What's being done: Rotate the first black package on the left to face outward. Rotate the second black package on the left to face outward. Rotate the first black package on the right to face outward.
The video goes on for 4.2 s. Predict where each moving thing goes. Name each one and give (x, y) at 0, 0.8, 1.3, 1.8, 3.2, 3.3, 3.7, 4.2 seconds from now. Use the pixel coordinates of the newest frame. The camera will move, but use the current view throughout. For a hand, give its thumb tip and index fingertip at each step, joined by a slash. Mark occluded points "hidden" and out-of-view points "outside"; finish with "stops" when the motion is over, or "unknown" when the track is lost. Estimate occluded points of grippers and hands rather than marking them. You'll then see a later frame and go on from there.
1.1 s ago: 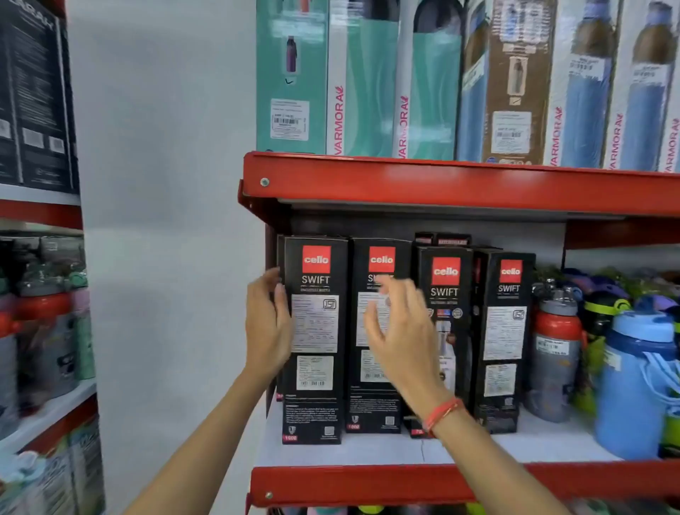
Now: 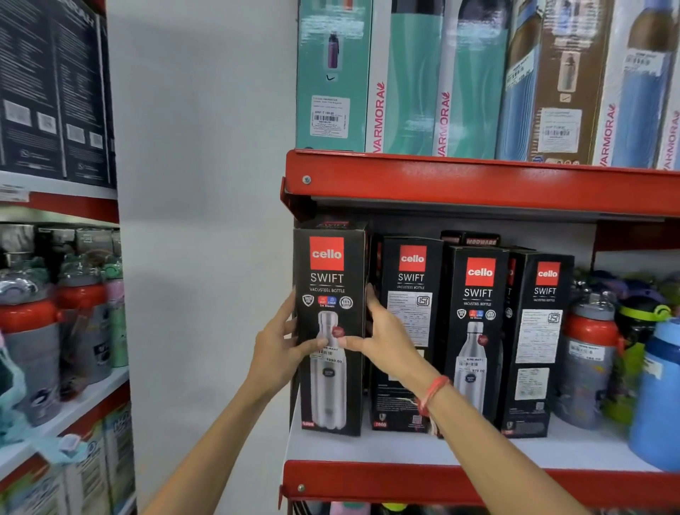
black Cello Swift bottle box: (406, 334) (408, 333) (434, 343) (418, 334) stops
black Cello Swift bottle box: (534, 344) (534, 344) (534, 344) (534, 344) (540, 344) (546, 348) (582, 336) (543, 343)
left hand: (326, 341)/(302, 285) (341, 328)/(328, 296) (406, 357)/(378, 319) (437, 364)/(387, 309) (498, 337)/(492, 316) (508, 338)/(501, 318) (593, 369)/(541, 288) (521, 362)/(521, 309)
right hand: (335, 339)/(354, 283) (369, 342)/(427, 296) (407, 354)/(477, 290) (438, 349)/(451, 274) (512, 335)/(571, 310) (526, 337)/(571, 311) (603, 340)/(600, 289) (544, 328)/(554, 285)

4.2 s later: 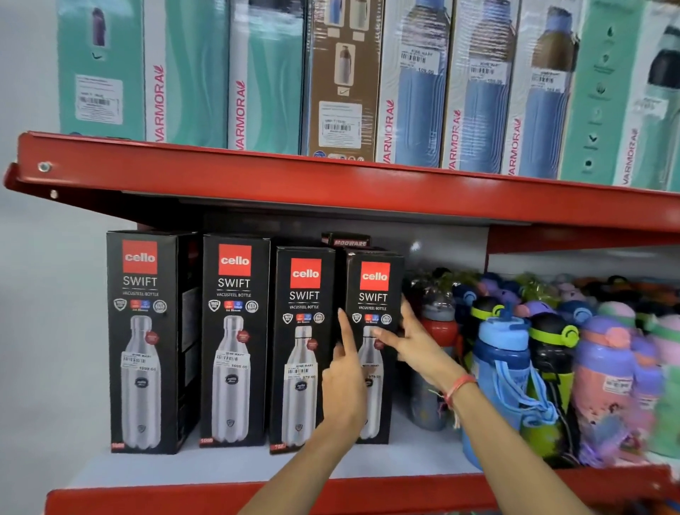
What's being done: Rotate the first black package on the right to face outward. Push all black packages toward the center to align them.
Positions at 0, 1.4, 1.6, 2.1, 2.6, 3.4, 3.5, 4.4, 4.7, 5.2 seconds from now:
black Cello Swift bottle box: (147, 342) (113, 353) (104, 354) (109, 356) stops
black Cello Swift bottle box: (234, 340) (234, 340) (234, 340) (234, 340) (226, 338) (211, 353) stops
left hand: (354, 366)/(336, 311) (10, 425)/(59, 378) outside/(44, 389) (166, 435)/(178, 387) (199, 403)/(195, 382) (178, 453)/(196, 418) (236, 450)/(257, 428) (276, 453)/(264, 428) (283, 460)/(268, 426) (375, 394)/(337, 378)
right hand: (371, 330)/(392, 286) (85, 438)/(152, 373) (80, 452)/(146, 382) (224, 422)/(253, 395) (235, 413)/(259, 389) (284, 438)/(287, 414) (308, 431)/(314, 409) (323, 459)/(326, 419) (338, 455)/(326, 424) (388, 390)/(397, 373)

